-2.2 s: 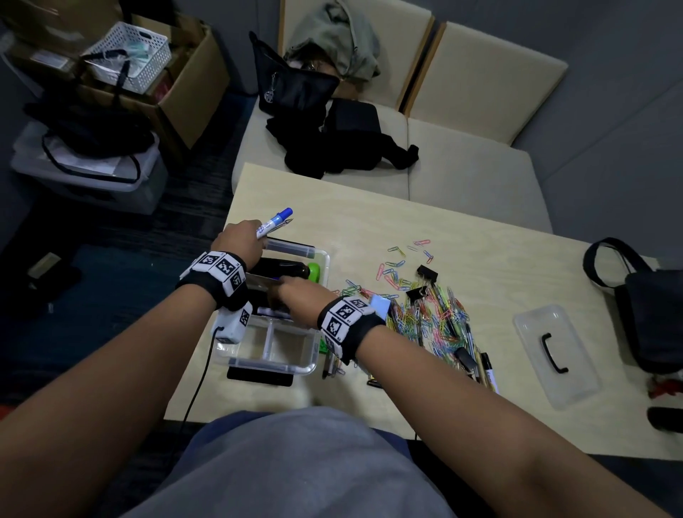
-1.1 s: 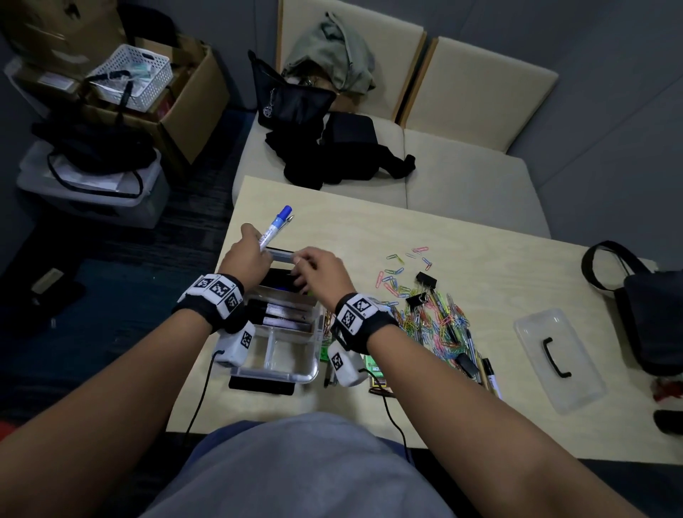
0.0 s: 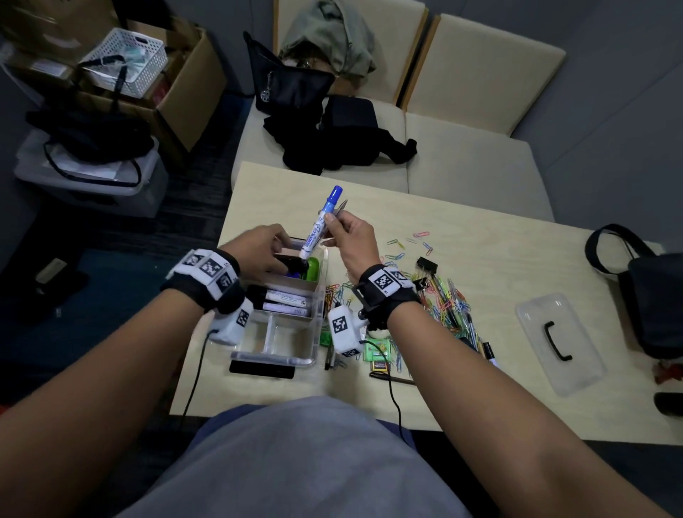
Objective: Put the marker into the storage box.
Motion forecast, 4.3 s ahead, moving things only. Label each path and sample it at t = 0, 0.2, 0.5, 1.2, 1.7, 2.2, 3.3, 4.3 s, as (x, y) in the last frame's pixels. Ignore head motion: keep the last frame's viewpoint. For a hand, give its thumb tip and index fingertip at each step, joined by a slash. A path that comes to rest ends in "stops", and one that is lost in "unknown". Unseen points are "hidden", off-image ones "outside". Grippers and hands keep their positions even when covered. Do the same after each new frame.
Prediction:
blue-capped white marker: (320, 222) (310, 233) (274, 277) (261, 300) (270, 300) stops
bunch of black and clear pens: (331, 352) (331, 352) (331, 352) (331, 352) (331, 352) (331, 352) (364, 331) (369, 324)
left hand: (285, 270)/(288, 248) (251, 230)/(263, 221) (257, 229)/(265, 231) (249, 232)/(264, 235) (254, 234)/(265, 228) (326, 232)/(334, 226) (335, 318)/(330, 306) (336, 321)/(319, 309)
right hand: (329, 219)/(322, 224) (317, 229)/(308, 227) (278, 273)/(275, 273) (272, 294)/(272, 294) (282, 300)/(281, 292) (361, 283)/(352, 283) (360, 327)/(363, 330) (354, 323)/(367, 328)

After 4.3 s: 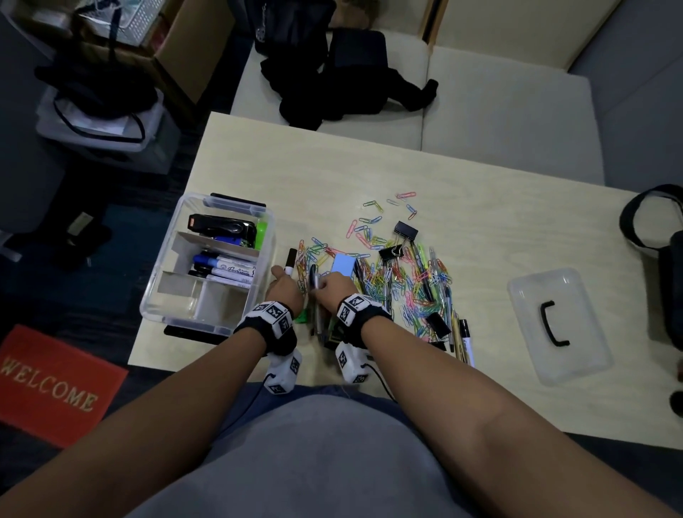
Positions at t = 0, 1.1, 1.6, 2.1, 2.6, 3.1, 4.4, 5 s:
black-capped white marker: (288, 271) (366, 260) (369, 262) (366, 256) (364, 255) (345, 243) (171, 191) (167, 191)
bunch of black and clear pens: (315, 294) (406, 271) (395, 276) (395, 279) (407, 297) (392, 270) (205, 240) (204, 246)
left hand: (291, 288)/(277, 274) (361, 272)/(354, 268) (364, 267)/(355, 272) (367, 266)/(358, 271) (367, 267)/(362, 269) (348, 260)/(342, 243) (177, 207)/(171, 208) (176, 204)/(172, 210)
right hand: (311, 291)/(323, 297) (398, 279)/(409, 274) (385, 291)/(398, 291) (393, 294)/(403, 299) (402, 301)/(409, 314) (375, 272)/(386, 279) (228, 254)/(239, 252) (237, 257)/(236, 251)

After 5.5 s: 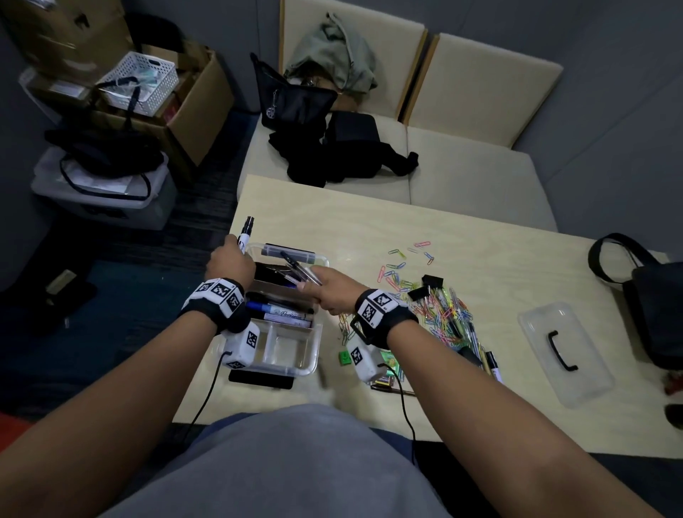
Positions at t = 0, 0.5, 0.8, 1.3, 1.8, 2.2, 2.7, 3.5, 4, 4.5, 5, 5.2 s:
black-capped white marker: (244, 239) (246, 240) (247, 240) (248, 241) (255, 245) (288, 255) (319, 260) (265, 290) hidden hidden hidden hidden
black-capped white marker: hidden hidden hidden hidden (247, 245) (279, 254) (268, 243) (242, 245) (242, 248) (261, 281) (286, 284) (278, 295)
bunch of black and clear pens: (301, 271) (278, 303) (263, 302) (264, 305) (284, 317) stops
left hand: (240, 257)/(235, 254) (243, 255)/(235, 253) (242, 256)/(235, 253) (242, 256)/(236, 253) (252, 260)/(245, 251) (291, 267)/(282, 259) (275, 241)/(269, 253) (244, 243)/(249, 240) (244, 243)/(248, 242) (245, 244)/(241, 245) (246, 248)/(253, 235) (246, 255)/(260, 240)
right hand: (297, 283)/(301, 288) (298, 307)/(304, 309) (279, 313)/(277, 312) (275, 315)/(271, 299) (283, 286)/(284, 289) (297, 237)/(297, 250) (325, 228)/(318, 233) (280, 299)/(273, 291) (271, 298)/(265, 295) (277, 284)/(280, 296) (308, 284)/(299, 276) (309, 294)/(296, 291)

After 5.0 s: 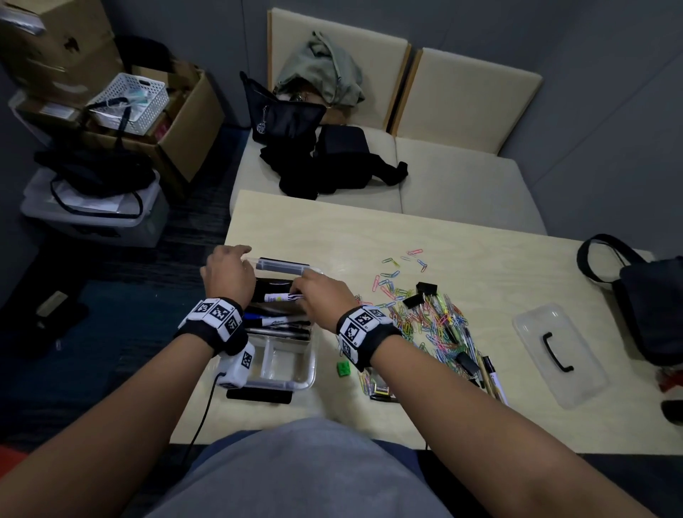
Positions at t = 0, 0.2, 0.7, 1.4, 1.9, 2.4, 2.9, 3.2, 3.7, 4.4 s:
black-capped white marker: (282, 297) (274, 309) (266, 318) (290, 311) (290, 311) (290, 311) (290, 311) (290, 311) (290, 311) hidden
black-capped marker bunched with pens: (493, 380) (493, 380) (493, 380) (493, 380) (493, 380) (496, 366) (491, 369) (498, 366) (497, 347) (509, 345)
yellow-green pen: hidden hidden hidden hidden (447, 308) (447, 308) (448, 300) (449, 295) (450, 287) (456, 291)
left hand: (241, 263)/(247, 249) (241, 270)/(254, 254) (247, 278)/(255, 256) (284, 275)/(289, 251) (394, 288)/(396, 283) (454, 320)/(449, 326) (452, 305)/(448, 298) (452, 303)/(441, 288) (443, 301)/(447, 303) (459, 301)/(451, 305)
right hand: (304, 296)/(295, 289) (304, 306)/(291, 304) (290, 316)/(288, 320) (322, 314)/(312, 301) (452, 329)/(446, 318) (492, 376)/(503, 363) (486, 382)/(499, 378) (497, 377)/(500, 377) (490, 356)/(500, 357) (501, 351)/(506, 354)

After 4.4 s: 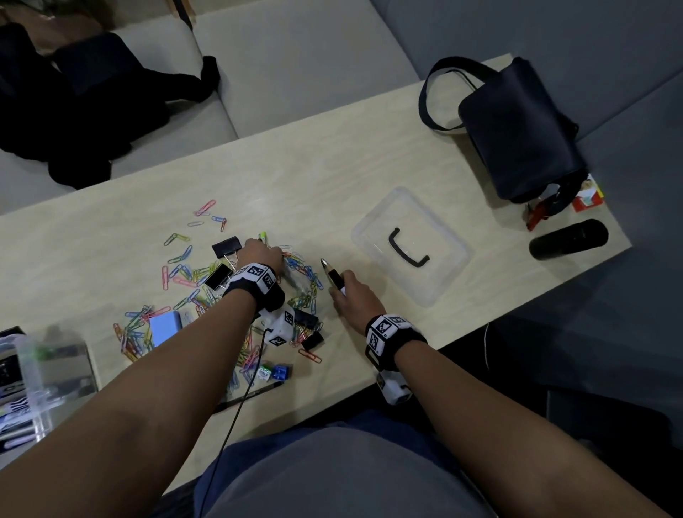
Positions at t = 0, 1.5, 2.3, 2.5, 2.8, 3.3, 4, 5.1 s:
black-capped marker bunched with pens: (336, 281) (68, 342) outside outside outside outside outside outside
yellow-green pen: (264, 240) outside outside outside outside outside outside outside
left hand: (274, 249)/(265, 261) outside outside outside outside outside outside outside
right hand: (332, 290)/(341, 288) (68, 355)/(93, 347) outside/(2, 413) outside outside outside outside outside

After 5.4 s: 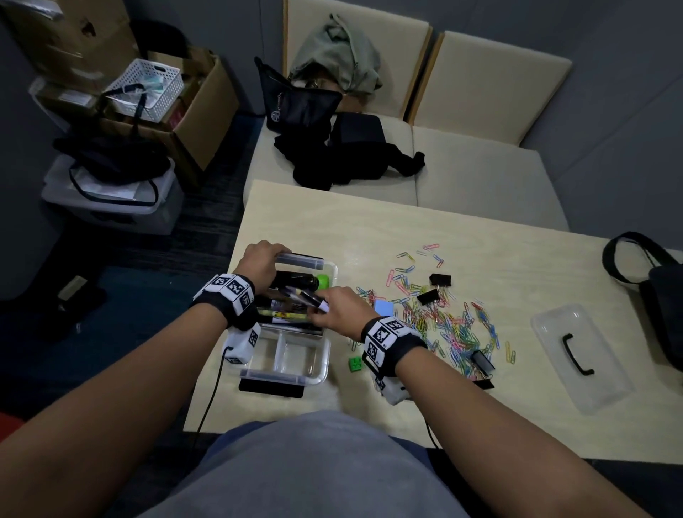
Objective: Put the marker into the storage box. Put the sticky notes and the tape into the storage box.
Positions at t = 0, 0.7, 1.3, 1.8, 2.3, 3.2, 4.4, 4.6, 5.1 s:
black-capped marker bunched with pens: (312, 300) (285, 305) (282, 300) (280, 310) (270, 317) (274, 325) stops
thin black pen: (412, 400) (412, 400) (412, 400) (412, 400) (412, 400) (412, 400) (418, 375) (414, 368) (397, 360)
left hand: (263, 261)/(286, 253) (262, 263)/(287, 252) (263, 262)/(288, 253) (263, 262)/(287, 252) (262, 262)/(288, 253) (379, 294)/(389, 286) (377, 325)/(387, 303) (376, 325)/(388, 301) (391, 318)/(388, 292)
right hand: (312, 314)/(318, 314) (288, 317)/(291, 310) (284, 301)/(294, 296) (295, 310)/(288, 305) (274, 313)/(270, 302) (411, 318)/(404, 314) (426, 377)/(427, 372) (424, 373)/(418, 360) (403, 379)/(400, 349)

